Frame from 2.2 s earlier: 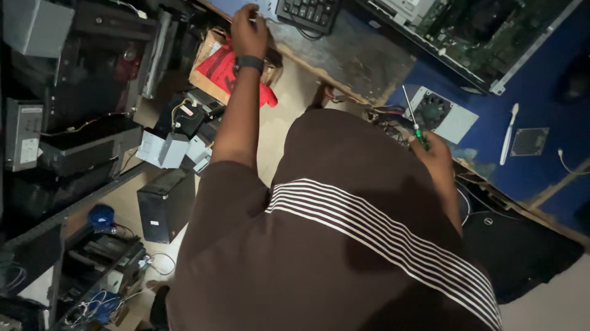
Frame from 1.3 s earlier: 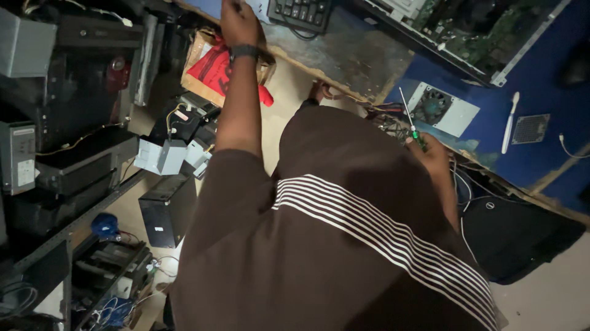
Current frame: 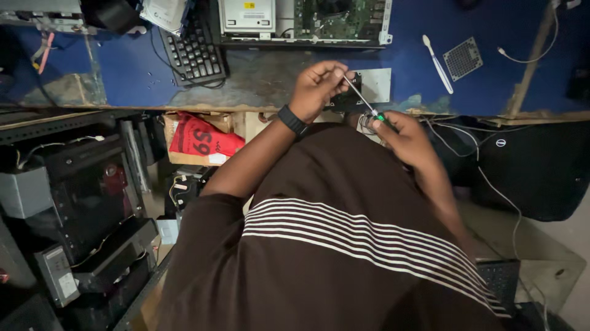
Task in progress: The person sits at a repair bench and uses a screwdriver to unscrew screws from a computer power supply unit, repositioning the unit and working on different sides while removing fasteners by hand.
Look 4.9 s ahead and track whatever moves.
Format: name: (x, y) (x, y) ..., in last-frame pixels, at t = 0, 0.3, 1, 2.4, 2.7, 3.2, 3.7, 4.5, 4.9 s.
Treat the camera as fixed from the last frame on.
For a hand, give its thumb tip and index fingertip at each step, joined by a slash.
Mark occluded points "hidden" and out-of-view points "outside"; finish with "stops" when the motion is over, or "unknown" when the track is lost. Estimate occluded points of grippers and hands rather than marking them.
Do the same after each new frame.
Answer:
green-handled screwdriver: (375, 113) (396, 112) (431, 125) (426, 77) (418, 75) (394, 74) (392, 78) hidden hidden
small metal screw: (343, 74) (359, 69) (393, 91) hidden hidden hidden hidden hidden hidden
left hand: (337, 72)/(344, 68) (352, 67)/(359, 64) (388, 90)/(393, 86) (378, 86)/(383, 81) (376, 85)/(380, 78) (374, 87)/(380, 72) (387, 81)/(388, 67) (394, 81)/(396, 71) (393, 81)/(398, 67)
right hand: (375, 123)/(373, 129) (395, 124)/(390, 127) (437, 135)/(426, 142) (416, 80)/(422, 73) (408, 79)/(413, 71) (385, 84)/(394, 64) (408, 91)/(402, 68) (386, 68)/(410, 66) (398, 79)/(409, 69)

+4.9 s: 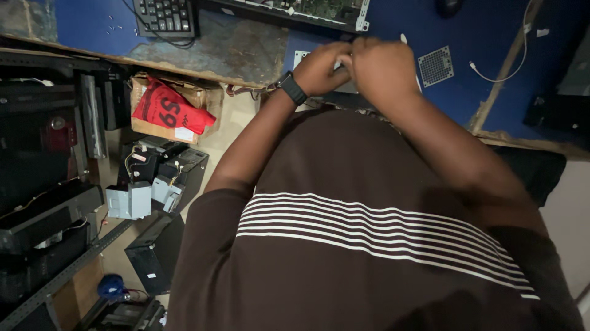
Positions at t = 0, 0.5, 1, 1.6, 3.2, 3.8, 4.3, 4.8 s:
green-handled screwdriver: hidden (343, 61) (337, 53) (328, 43) (212, 37) (159, 32) (179, 41) (223, 56)
small metal screw: hidden hidden hidden hidden hidden outside outside (172, 26)
left hand: (350, 69)/(355, 54) (351, 68)/(353, 48) (351, 66)/(355, 47) (333, 55)/(330, 30) outside outside outside (166, 28)/(172, 20)
right hand: (348, 61)/(361, 55) (348, 57)/(359, 47) (351, 53)/(367, 48) (346, 56)/(348, 41) (215, 44)/(219, 55) (162, 39)/(165, 48) (182, 48)/(182, 56) (228, 59)/(228, 65)

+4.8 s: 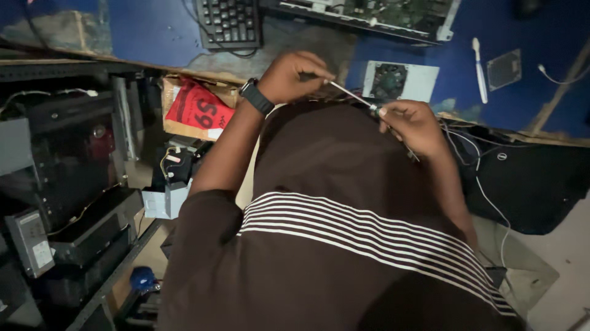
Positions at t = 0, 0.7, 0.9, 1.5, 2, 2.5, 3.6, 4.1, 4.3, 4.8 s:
green-handled screwdriver: (373, 108) (544, 113) (554, 115) (563, 123) (570, 120) (566, 120) (542, 114) (538, 113) (537, 117) (539, 121)
small metal screw: (328, 81) (405, 93) (425, 96) (479, 104) (479, 99) (478, 102) hidden hidden hidden hidden
left hand: (321, 83)/(331, 76) (461, 108)/(475, 101) (473, 107)/(485, 101) (480, 103)/(482, 99) (482, 103)/(485, 95) (480, 105)/(482, 100) (472, 106)/(478, 104) (475, 107)/(480, 104) (470, 105)/(483, 103) (500, 115)/(497, 106)
right hand: (383, 112)/(376, 115) (555, 120)/(556, 109) (560, 122)/(564, 111) (567, 130)/(567, 118) (586, 128)/(584, 114) (580, 127)/(580, 114) (535, 115)/(541, 108) (529, 116)/(534, 106) (525, 121)/(540, 106) (523, 123)/(548, 118)

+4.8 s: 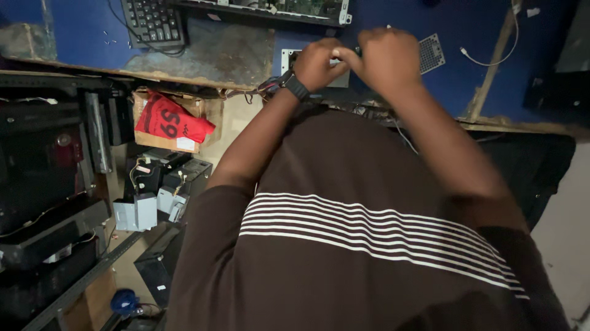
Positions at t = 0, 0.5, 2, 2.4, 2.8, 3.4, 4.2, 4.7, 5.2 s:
green-handled screwdriver: (356, 52) (340, 53) (339, 33) (343, 33) (341, 32) (322, 42) (298, 54) (272, 61) (257, 66)
left hand: (349, 63)/(344, 54) (350, 62)/(350, 45) (340, 56)/(345, 31) (343, 55)/(346, 36) (338, 51)/(348, 24) (347, 56)/(347, 45) (293, 62)/(294, 52) (169, 24)/(163, 12) unknown
right hand: (339, 54)/(365, 48) (343, 52)/(358, 46) (351, 53)/(339, 33) (341, 46)/(350, 34) (345, 53)/(336, 41) (336, 41)/(361, 41) (311, 69)/(320, 55) (267, 71)/(279, 73) (253, 74)/(260, 81)

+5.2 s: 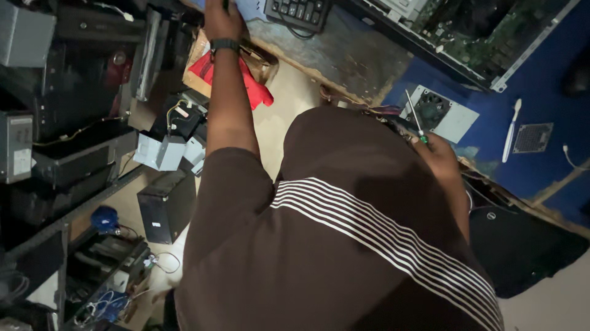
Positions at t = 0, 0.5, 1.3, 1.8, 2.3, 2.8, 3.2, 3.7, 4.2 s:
green-handled screwdriver: (420, 132) (412, 132) (410, 134) (409, 132) (408, 133) (408, 127) (403, 132) (409, 142) (412, 147)
small metal screw: hidden hidden hidden hidden hidden hidden (385, 80) (390, 89) (392, 100)
right hand: (416, 140)/(414, 144) (406, 138)/(404, 143) (404, 140)/(400, 142) (405, 140)/(399, 142) (404, 139)/(398, 139) (401, 134)/(397, 132) (396, 142)/(394, 136) (402, 150)/(397, 144) (405, 154)/(400, 148)

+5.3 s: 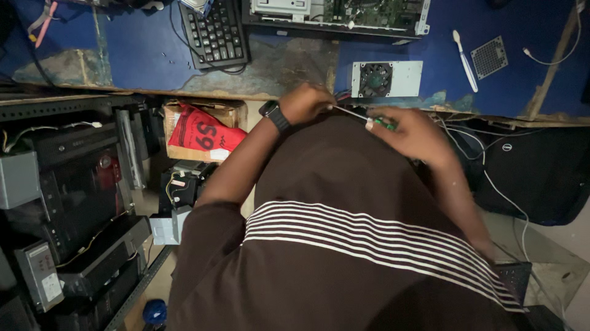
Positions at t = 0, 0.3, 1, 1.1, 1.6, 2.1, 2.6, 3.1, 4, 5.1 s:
green-handled screwdriver: (371, 120) (379, 92) (388, 59) (387, 59) (385, 62) (385, 63) (382, 66) (371, 63) hidden hidden
small metal screw: (332, 106) (346, 90) (355, 68) (355, 68) hidden hidden hidden hidden hidden hidden
left hand: (328, 106)/(334, 102) (341, 90)/(345, 86) (358, 68)/(360, 63) (357, 71)/(360, 64) (355, 69)/(360, 51) (358, 70)/(359, 59) (355, 68)/(361, 55) (374, 71)/(374, 57) (378, 71)/(384, 57) (397, 74)/(400, 63)
right hand: (370, 126)/(371, 114) (385, 98)/(388, 87) (381, 58)/(386, 45) (380, 60)/(385, 46) (379, 63)/(384, 50) (369, 65)/(388, 49) (369, 67)/(386, 53) (371, 57)/(398, 59) (374, 50)/(398, 54) (401, 60)/(418, 60)

